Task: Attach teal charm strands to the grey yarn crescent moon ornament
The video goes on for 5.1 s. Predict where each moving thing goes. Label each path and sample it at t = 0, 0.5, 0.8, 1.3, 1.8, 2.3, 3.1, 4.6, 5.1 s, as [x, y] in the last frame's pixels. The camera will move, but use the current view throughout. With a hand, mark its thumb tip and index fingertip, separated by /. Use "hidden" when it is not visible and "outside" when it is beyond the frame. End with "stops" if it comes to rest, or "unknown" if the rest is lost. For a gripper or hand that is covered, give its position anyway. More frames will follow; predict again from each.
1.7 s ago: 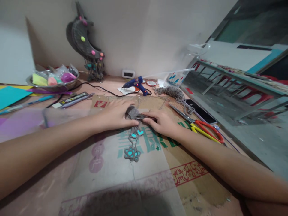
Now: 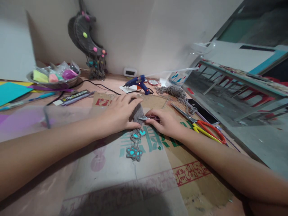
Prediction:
teal heart and flower charm strand: [141, 138] [141, 138] [141, 138] [141, 138] [141, 138] [142, 138] [144, 136] [146, 135] [147, 130]
pink craft knife: [148, 119] [149, 116] [150, 111] [160, 101] [159, 111] [164, 92] [176, 84] [155, 113] [157, 111]
left hand: [140, 126]/[143, 101] [140, 126]/[142, 101] [140, 126]/[140, 104] [141, 113]/[141, 109] [148, 106]/[146, 110] [139, 98]/[136, 104] [143, 99]/[145, 99] [146, 109]/[144, 112] [143, 106]/[141, 110]
right hand: [147, 120]/[146, 118] [148, 118]/[147, 116] [150, 110]/[150, 114] [160, 104]/[158, 100] [151, 114]/[150, 106] [166, 95]/[162, 93] [180, 88]/[177, 85] [153, 115]/[152, 117] unknown

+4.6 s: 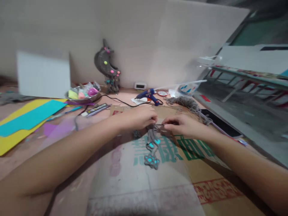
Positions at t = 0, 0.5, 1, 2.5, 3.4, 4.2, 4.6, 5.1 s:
teal heart and flower charm strand: [156, 146] [158, 140] [159, 142] [155, 146] [155, 146] [156, 145] [155, 145] [153, 138]
pink craft knife: [164, 125] [167, 122] [169, 120] [165, 128] [165, 128] [165, 124] [164, 125] [168, 121]
left hand: [155, 121]/[154, 124] [153, 118]/[151, 122] [153, 119]/[151, 122] [155, 121]/[153, 123] [155, 121]/[152, 123] [154, 123]/[154, 125] [150, 125]/[148, 129] [152, 119]/[155, 119]

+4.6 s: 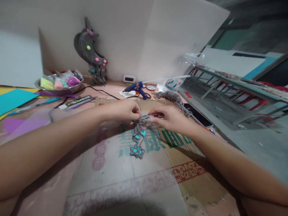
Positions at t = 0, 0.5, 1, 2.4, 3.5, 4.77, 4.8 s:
grey yarn crescent moon ornament: [137, 122] [136, 116] [137, 120] [136, 115] [129, 116] stops
teal heart and flower charm strand: [143, 137] [141, 130] [140, 130] [142, 128] [143, 129] [149, 124] [150, 125]
pink craft knife: [151, 117] [154, 113] [155, 112] [155, 112] hidden hidden hidden
left hand: [138, 117]/[136, 121] [139, 111]/[143, 111] [145, 119]/[143, 120] [146, 109]/[149, 110] [142, 103]/[138, 106] [152, 110]/[150, 111] [153, 112]/[152, 111]
right hand: [150, 119]/[148, 116] [155, 116]/[153, 112] [154, 116]/[152, 112] [153, 116]/[149, 114] [153, 113]/[150, 114] [156, 111]/[156, 113] [156, 111]/[156, 113]

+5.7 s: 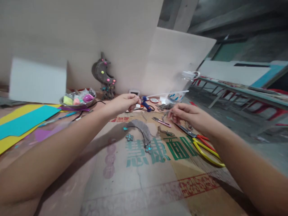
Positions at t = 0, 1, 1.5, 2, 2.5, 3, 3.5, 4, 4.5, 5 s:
teal heart and flower charm strand: [167, 123] [173, 123] [172, 126] [163, 129] [154, 136] [148, 132] [145, 127] [143, 123] [146, 125] [148, 131]
pink craft knife: [162, 122] [162, 122] [162, 122] [162, 122] [162, 122] [162, 122] [162, 120] [162, 117] [162, 113] [164, 120]
left hand: [139, 99]/[139, 105] [82, 119]/[80, 116] [56, 111]/[53, 105] [117, 103]/[119, 105] [159, 131]/[159, 130] [154, 120]/[149, 124] [152, 114]/[149, 116] [152, 111]/[149, 115] [153, 111]/[150, 116] [153, 118]/[150, 122]
right hand: [171, 110]/[172, 117] [173, 106]/[173, 106] [174, 106]/[170, 107] [167, 110]/[168, 117] [161, 120]/[161, 127] [174, 105]/[171, 107] unknown

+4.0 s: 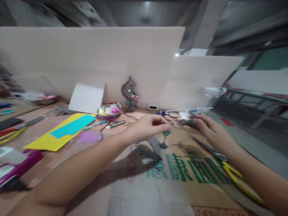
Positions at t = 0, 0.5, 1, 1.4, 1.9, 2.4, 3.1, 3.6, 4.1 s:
teal heart and flower charm strand: [166, 137] [169, 139] [170, 145] [171, 145] [171, 146] [169, 139] [178, 164] [171, 167] [169, 165]
pink craft knife: [183, 134] [183, 130] [186, 137] [184, 138] [185, 134] [184, 138] [185, 141] stops
left hand: [174, 127]/[171, 131] [175, 127]/[172, 131] [175, 134]/[172, 137] [174, 136]/[172, 137] [174, 135]/[171, 138] [175, 129]/[170, 131] [174, 134]/[174, 132] [154, 134]/[152, 136] [154, 143]/[156, 137]

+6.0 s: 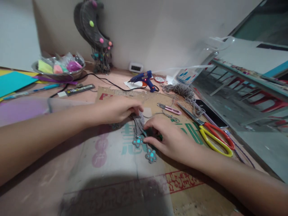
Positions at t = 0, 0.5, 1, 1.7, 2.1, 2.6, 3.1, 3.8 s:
grey yarn crescent moon ornament: [137, 118] [137, 121] [137, 120] [135, 120] [136, 120] [135, 118] [135, 118] [136, 111]
teal heart and flower charm strand: [149, 149] [148, 147] [145, 143] [145, 144] [145, 143] [144, 144] [145, 146] [146, 146]
left hand: [135, 112]/[140, 114] [140, 117]/[139, 117] [139, 115]/[138, 117] [139, 120]/[140, 118] [142, 115]/[139, 116] [142, 120]/[139, 118] [141, 124]/[140, 121] [136, 109]/[133, 103]
right hand: [145, 139]/[145, 130] [145, 140]/[142, 137] [146, 141]/[142, 139] [145, 141]/[143, 138] [150, 147]/[145, 144] [148, 148]/[144, 146] [148, 139]/[143, 134] [154, 120]/[149, 121]

